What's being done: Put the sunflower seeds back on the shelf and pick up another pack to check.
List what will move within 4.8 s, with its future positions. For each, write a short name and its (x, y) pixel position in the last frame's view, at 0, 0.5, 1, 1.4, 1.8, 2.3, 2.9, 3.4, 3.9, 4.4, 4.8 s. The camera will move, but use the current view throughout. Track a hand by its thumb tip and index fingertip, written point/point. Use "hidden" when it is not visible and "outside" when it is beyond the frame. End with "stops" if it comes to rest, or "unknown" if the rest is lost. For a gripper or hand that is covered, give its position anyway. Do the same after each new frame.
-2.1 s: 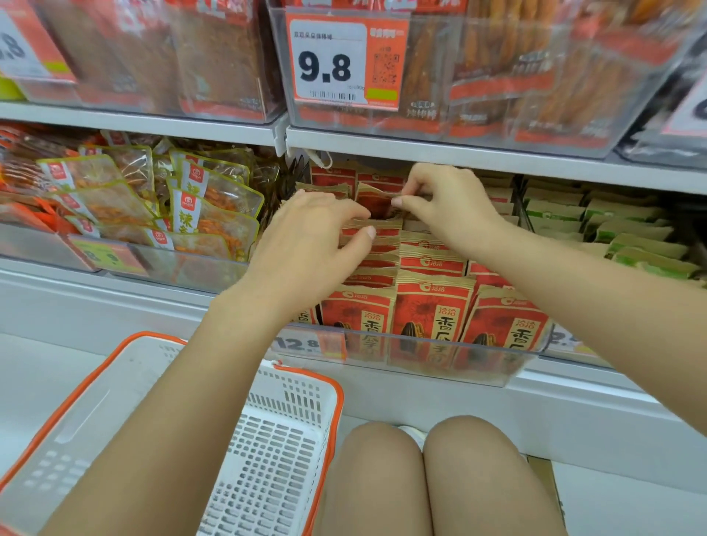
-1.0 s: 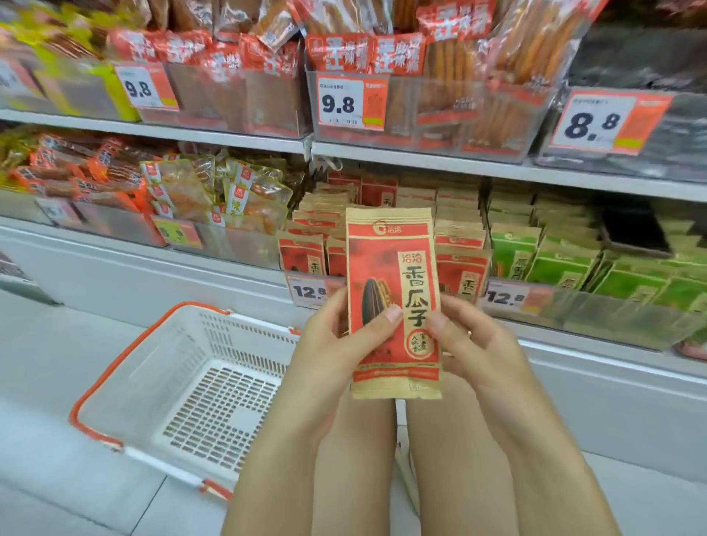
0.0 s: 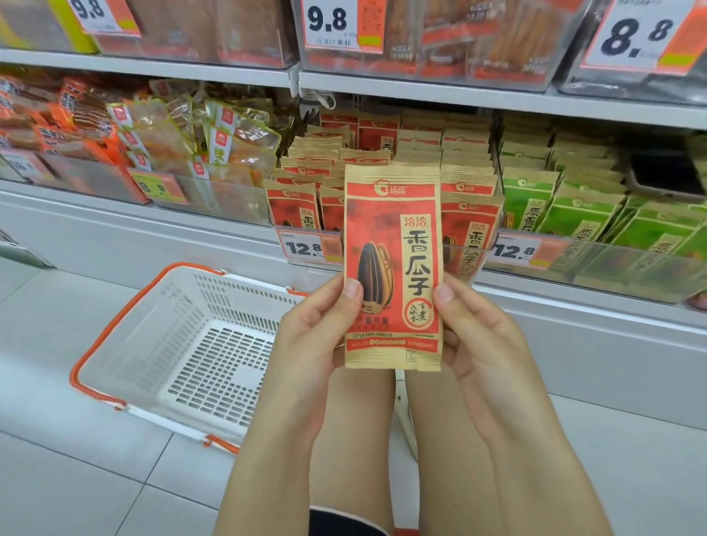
red sunflower seed pack: (393, 267) (383, 283) (391, 293) (388, 291) (357, 259) (326, 250) (334, 248) (383, 266) (384, 254) (370, 256) (368, 288)
left hand: (358, 287)/(386, 275) (407, 291)/(399, 257) (400, 300)/(405, 260) (395, 300)/(413, 273) (372, 253)/(373, 251) (338, 246)/(339, 238) (348, 250)/(353, 240) (344, 263)/(385, 255) (357, 270)/(376, 250) (379, 278)/(358, 246) (385, 302)/(389, 283)
right hand: (436, 293)/(410, 263) (388, 309)/(391, 272) (398, 198)/(391, 219) (396, 203)/(385, 225) (393, 242)/(376, 264) (387, 303)/(374, 311) (387, 300)/(373, 313) (418, 292)/(414, 262) (421, 288)/(417, 260) (397, 290)/(396, 258) (410, 256)/(393, 243)

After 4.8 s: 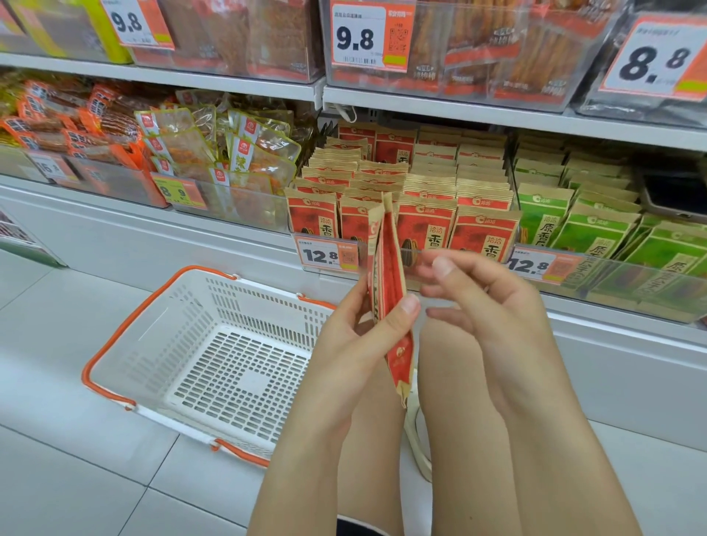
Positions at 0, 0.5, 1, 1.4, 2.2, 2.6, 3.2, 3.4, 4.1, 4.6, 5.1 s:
red sunflower seed pack: (392, 296) (411, 301) (375, 271) (353, 261) (355, 280) (379, 265) (417, 277) (426, 246) (452, 81) (399, 135) (389, 153)
left hand: (411, 310)/(412, 292) (432, 321)/(423, 278) (395, 291)/(398, 270) (377, 276)/(372, 258) (383, 291)/(389, 279) (377, 301)/(379, 277) (398, 303)/(393, 274) (394, 273)/(396, 240) (382, 157)/(371, 147) (391, 164)/(379, 157) (391, 165)/(380, 158)
right hand: (440, 266)/(421, 253) (422, 227)/(413, 226) (438, 285)/(416, 282) (414, 319)/(403, 319) (379, 345)/(374, 349) (420, 310)/(428, 280) (449, 289)/(437, 271) (468, 218)/(454, 209) (485, 78)/(471, 64) (422, 143)/(414, 127) (399, 145)/(402, 153)

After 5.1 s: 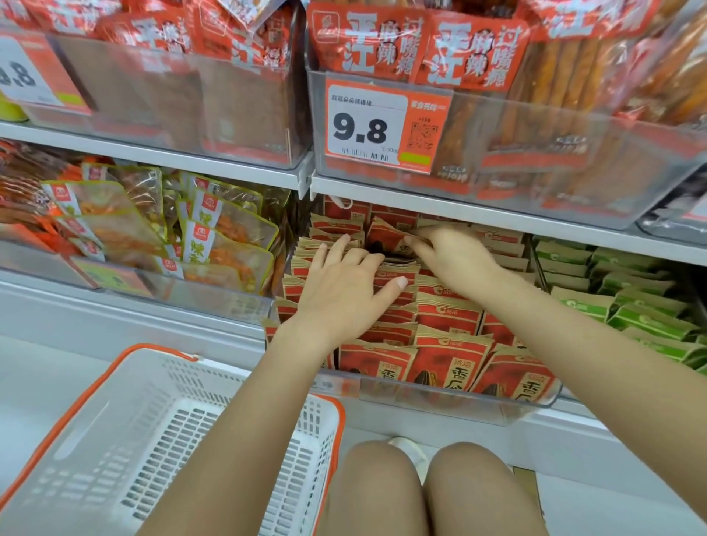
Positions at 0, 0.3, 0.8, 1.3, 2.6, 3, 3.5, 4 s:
red sunflower seed pack: (392, 239) (391, 236) (387, 225) (389, 223) hidden hidden hidden hidden
red sunflower seed pack: hidden hidden (390, 251) (390, 251) (429, 250) (433, 254) (406, 263) (414, 292)
left hand: (401, 273)/(382, 249) (401, 273)/(381, 250) (401, 273)/(380, 250) (401, 273)/(380, 250) (387, 276)/(340, 214) (420, 273)/(409, 249) (383, 275)/(401, 256) (393, 288)/(406, 276)
right hand: (406, 234)/(406, 236) (406, 219)/(409, 220) (401, 242)/(398, 234) (394, 226)/(405, 220) (461, 214)/(443, 202) (476, 187)/(467, 164) (431, 241)/(407, 227) (446, 275)/(419, 256)

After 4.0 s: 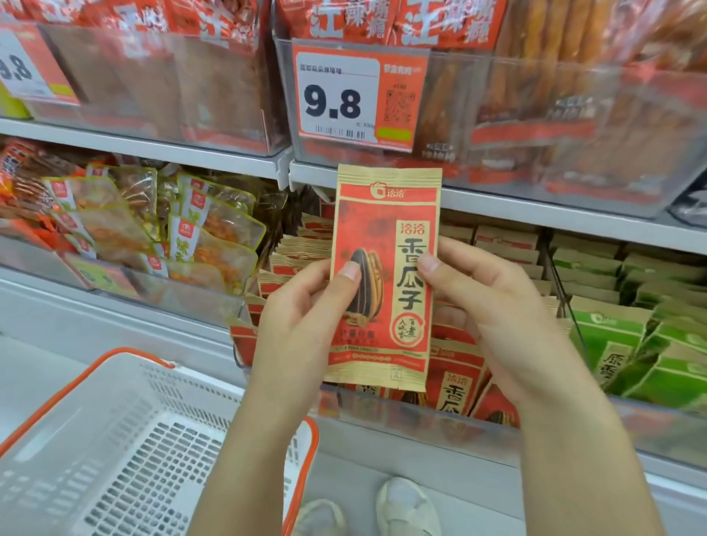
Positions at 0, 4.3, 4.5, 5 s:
red sunflower seed pack: (382, 277) (346, 246) (345, 256) (366, 278)
left hand: (358, 272)/(380, 264) (316, 254)/(339, 229) (332, 250)/(346, 239) (341, 258)/(355, 247)
right hand: (423, 260)/(394, 239) (394, 270)/(385, 239) (387, 276)/(372, 252) (395, 260)/(379, 254)

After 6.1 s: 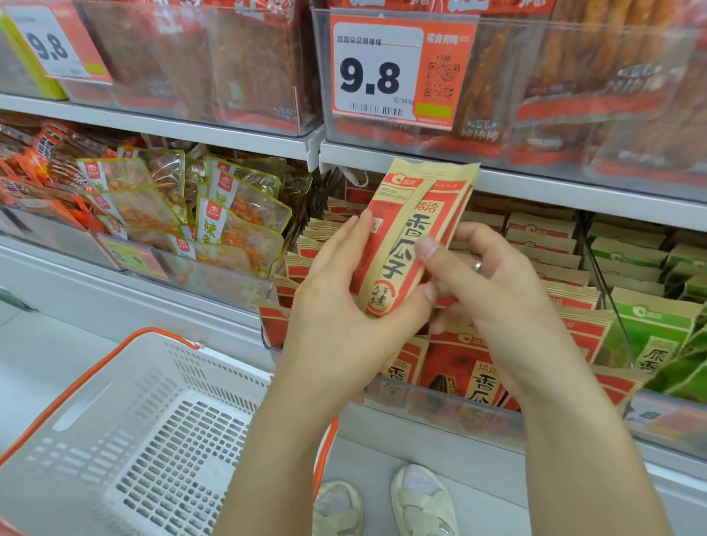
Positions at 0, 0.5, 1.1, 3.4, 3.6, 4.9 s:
red sunflower seed pack: (407, 245) (415, 272) (393, 228) hidden hidden (412, 233)
left hand: (439, 293)/(375, 206) (403, 302)/(406, 242) (402, 267)/(363, 202) (409, 235)/(406, 215) (415, 234)/(410, 218) (424, 256)/(407, 239)
right hand: (420, 238)/(413, 232) (492, 194)/(453, 205) (455, 217)/(425, 223) unknown

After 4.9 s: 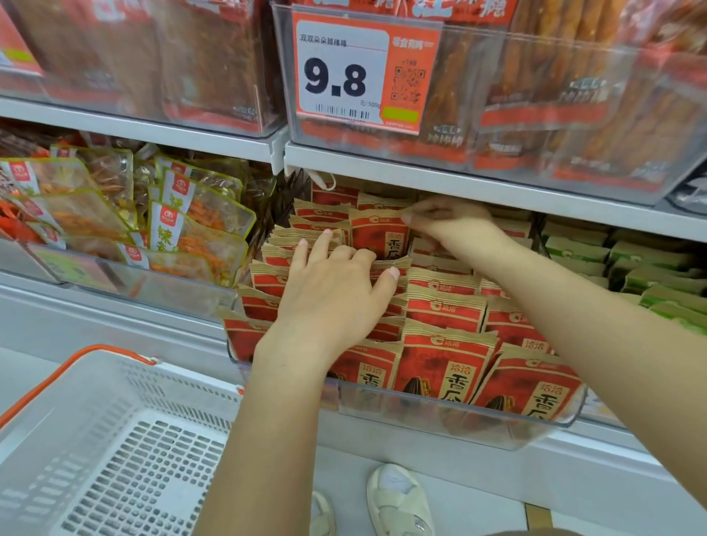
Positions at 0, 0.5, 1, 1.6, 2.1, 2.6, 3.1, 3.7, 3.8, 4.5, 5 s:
red sunflower seed pack: (381, 235) (381, 234) (380, 232) (381, 216) (381, 216) hidden hidden hidden hidden hidden hidden
red sunflower seed pack: hidden hidden hidden (373, 248) (374, 244) (377, 158) (374, 233) (403, 246) (400, 247) (395, 239) (403, 230)
left hand: (394, 260)/(376, 242) (394, 261)/(373, 243) (389, 260)/(372, 242) (388, 266)/(373, 251) (386, 259)/(374, 242) (367, 216)/(345, 181) (356, 243)/(379, 249) (382, 239)/(403, 254) (378, 239)/(395, 248) (375, 243)/(379, 235) (430, 284)/(380, 206)

